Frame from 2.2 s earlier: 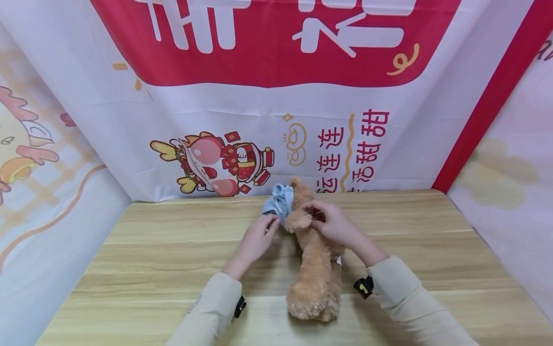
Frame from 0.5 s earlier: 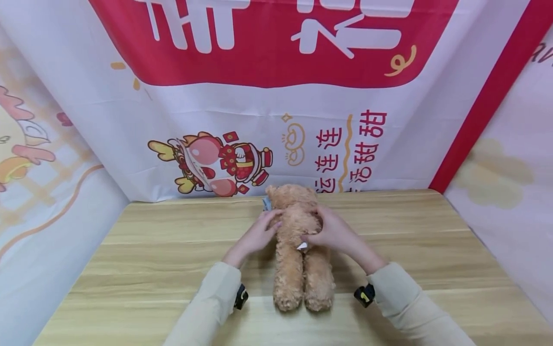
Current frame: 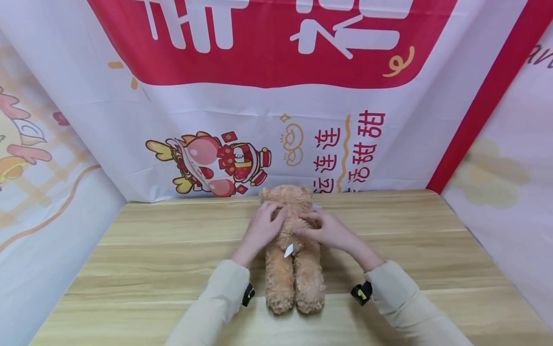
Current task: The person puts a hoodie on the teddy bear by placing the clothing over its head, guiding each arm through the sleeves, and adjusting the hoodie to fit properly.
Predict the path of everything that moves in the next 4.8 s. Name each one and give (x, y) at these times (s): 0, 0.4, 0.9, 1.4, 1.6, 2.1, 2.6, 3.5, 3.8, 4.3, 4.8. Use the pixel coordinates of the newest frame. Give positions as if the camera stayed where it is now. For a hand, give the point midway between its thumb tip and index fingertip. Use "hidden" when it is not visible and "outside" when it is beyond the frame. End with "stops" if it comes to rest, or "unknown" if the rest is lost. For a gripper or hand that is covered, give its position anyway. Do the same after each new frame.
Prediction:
brown teddy bear: (293, 240) (296, 242) (297, 247) (297, 247) (296, 249) (293, 249) (293, 250) (295, 253) (295, 253) (294, 254) (294, 259)
light blue hoodie: (265, 205) (265, 205) (265, 205) (288, 194) (288, 193) (286, 195) (286, 196) (294, 200) (297, 203) stops
left hand: (283, 209) (289, 216) (292, 229) (287, 222) (282, 212) (282, 216) stops
right hand: (293, 221) (307, 206) (299, 199) (296, 210) (297, 215) (296, 218) (300, 216) stops

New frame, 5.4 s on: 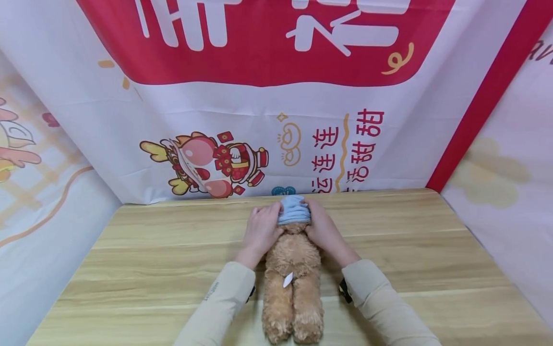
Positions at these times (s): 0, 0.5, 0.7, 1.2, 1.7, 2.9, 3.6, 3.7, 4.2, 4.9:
light blue hoodie: (294, 210) (293, 217) (292, 212) (290, 212) (291, 217) (292, 222) (291, 223) (291, 223) (293, 225) (297, 225)
right hand: (301, 214) (295, 220) (293, 216) (292, 217) (293, 221) (295, 222) (294, 224) (295, 221) (288, 213) (298, 206)

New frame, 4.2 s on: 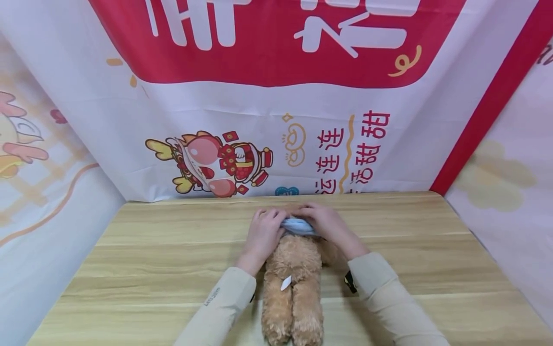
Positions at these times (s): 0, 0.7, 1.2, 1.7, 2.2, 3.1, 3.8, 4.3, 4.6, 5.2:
light blue hoodie: (297, 226) (302, 225) (300, 223) (299, 218) (299, 223) (303, 227) (298, 220) (295, 216) stops
left hand: (285, 221) (287, 219) (286, 222) (292, 222) (295, 222) (296, 228) (291, 219) (290, 223) (291, 226) (297, 233)
right hand: (293, 214) (302, 207) (303, 202) (299, 203) (297, 208) (301, 204) (302, 225) (301, 217) (303, 215) (307, 220)

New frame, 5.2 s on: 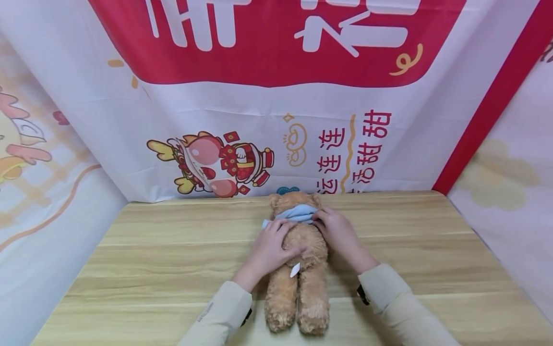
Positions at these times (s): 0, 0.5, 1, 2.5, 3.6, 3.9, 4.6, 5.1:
left hand: (298, 233) (301, 235) (298, 239) (285, 240) (284, 242) (282, 241) (298, 236) (296, 233)
right hand: (308, 220) (306, 228) (307, 229) (311, 239) (303, 241) (303, 239) (311, 223) (313, 241)

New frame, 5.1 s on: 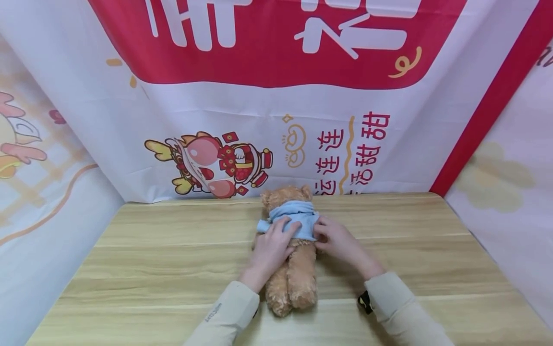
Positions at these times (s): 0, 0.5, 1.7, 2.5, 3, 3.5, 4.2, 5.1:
left hand: (295, 234) (293, 233) (285, 230) (288, 235) (283, 244) stops
right hand: (311, 242) (308, 232) (302, 226) (306, 238) (309, 242) (308, 250) (305, 252) (308, 245)

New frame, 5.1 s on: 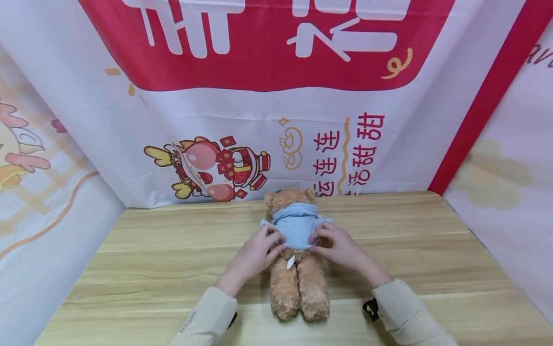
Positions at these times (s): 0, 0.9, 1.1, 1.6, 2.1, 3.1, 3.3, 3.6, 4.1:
brown teddy bear: (298, 258) (297, 257) (296, 256) (300, 256) (307, 253) (310, 256) (310, 256) (306, 254) (304, 252)
light blue hoodie: (296, 226) (295, 224) (295, 222) (297, 219) (298, 213) (299, 203) stops
left hand: (282, 243) (288, 231) (292, 230) (296, 232) (295, 230) (285, 240) (281, 233) (279, 222) (278, 221)
right hand: (306, 246) (313, 231) (314, 229) (317, 224) (317, 215) (294, 222) (292, 222) (291, 222) (296, 222)

